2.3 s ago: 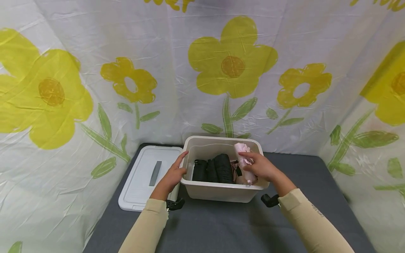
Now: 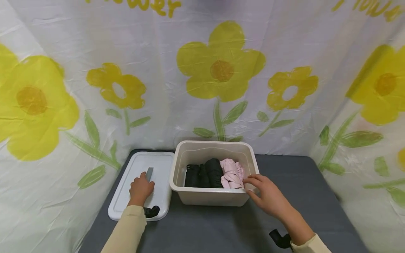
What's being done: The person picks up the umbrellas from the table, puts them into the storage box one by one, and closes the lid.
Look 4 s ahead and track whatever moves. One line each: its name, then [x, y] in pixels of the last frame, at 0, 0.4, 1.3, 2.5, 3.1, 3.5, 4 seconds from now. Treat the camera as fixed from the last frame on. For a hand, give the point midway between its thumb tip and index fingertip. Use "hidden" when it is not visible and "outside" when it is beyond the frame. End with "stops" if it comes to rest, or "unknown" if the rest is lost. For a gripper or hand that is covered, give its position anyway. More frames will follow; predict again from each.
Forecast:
white box lid with gray handle: [144, 183] [144, 184] [138, 185] [142, 170] [154, 165] [167, 165] [181, 164]
left hand: [145, 177] [144, 183] [135, 181] [135, 169] [148, 163] [159, 161] [174, 160]

